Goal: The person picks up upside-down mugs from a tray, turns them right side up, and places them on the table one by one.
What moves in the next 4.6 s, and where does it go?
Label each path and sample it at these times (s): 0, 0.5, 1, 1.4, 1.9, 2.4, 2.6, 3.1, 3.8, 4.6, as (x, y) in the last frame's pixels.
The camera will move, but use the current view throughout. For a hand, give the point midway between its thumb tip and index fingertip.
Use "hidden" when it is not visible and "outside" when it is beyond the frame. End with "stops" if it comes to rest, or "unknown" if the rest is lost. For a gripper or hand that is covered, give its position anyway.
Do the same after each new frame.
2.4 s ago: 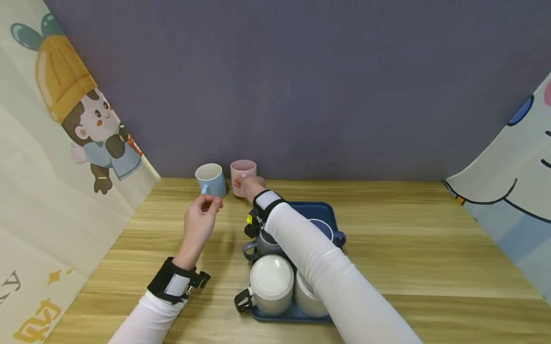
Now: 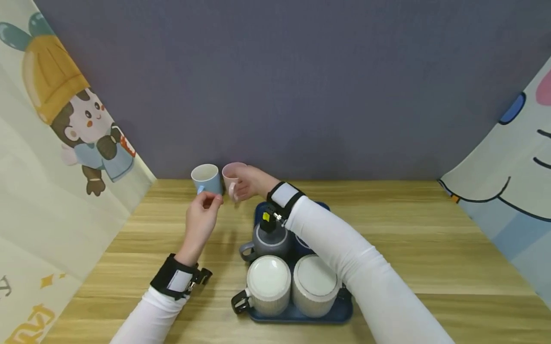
left hand: (220, 198) (227, 194) (229, 201) (227, 204) (220, 206) (213, 207) (208, 208) (199, 205) (186, 207) (167, 206)
right hand: (231, 180) (246, 172) (277, 183) (298, 192) (315, 203) (331, 216) (332, 222) (331, 232) stops

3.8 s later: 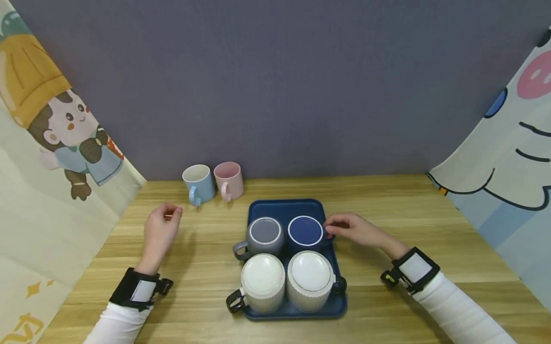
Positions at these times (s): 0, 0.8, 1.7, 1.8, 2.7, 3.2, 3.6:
dark blue mug: (307, 235) (307, 235) (307, 236) (307, 235) (313, 219) (312, 200) (310, 195)
left hand: (178, 209) (157, 209) (154, 210) (154, 210) (172, 197) (186, 191) (195, 187)
right hand: (328, 231) (328, 233) (328, 233) (328, 232) (340, 213) (343, 201) (342, 199)

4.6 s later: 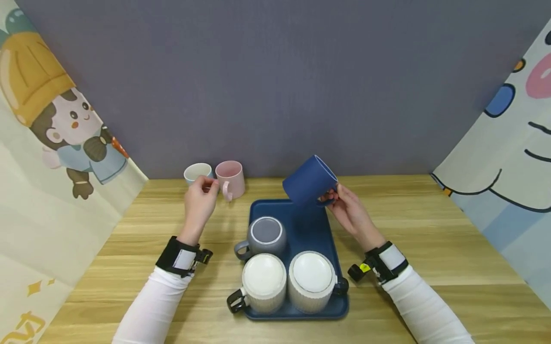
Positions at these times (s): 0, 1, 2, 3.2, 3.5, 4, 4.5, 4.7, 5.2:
dark blue mug: (309, 181) (303, 170) (308, 158) (307, 160) (305, 160) (304, 159) (300, 160) (299, 161) (296, 163)
left hand: (217, 181) (239, 180) (272, 182) (299, 190) (297, 186) (293, 179) (291, 180) (288, 180) (285, 180)
right hand: (339, 189) (331, 182) (333, 175) (332, 182) (328, 183) (320, 183) (314, 186) (311, 187) (307, 190)

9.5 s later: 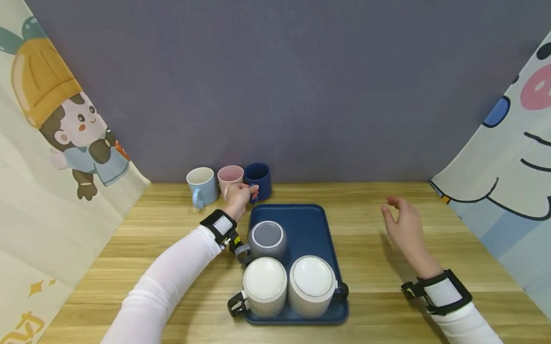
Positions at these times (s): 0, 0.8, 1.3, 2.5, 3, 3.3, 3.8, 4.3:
left hand: (257, 188) (261, 189) (263, 189) (251, 191) (242, 207) (244, 218) (246, 234) (249, 247)
right hand: (391, 204) (396, 204) (410, 205) (398, 205) (391, 204) (387, 203) (379, 202) (373, 201)

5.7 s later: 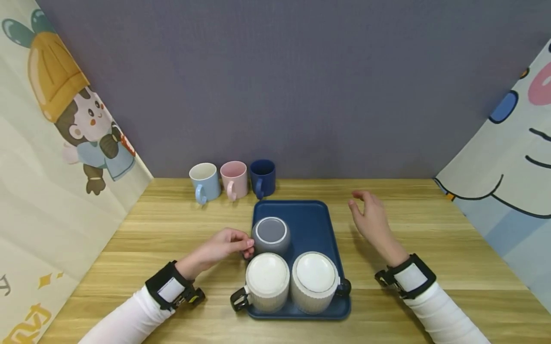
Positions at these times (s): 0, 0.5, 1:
gray mug: (271, 236) (271, 234) (273, 222)
left hand: (254, 250) (253, 248) (254, 230)

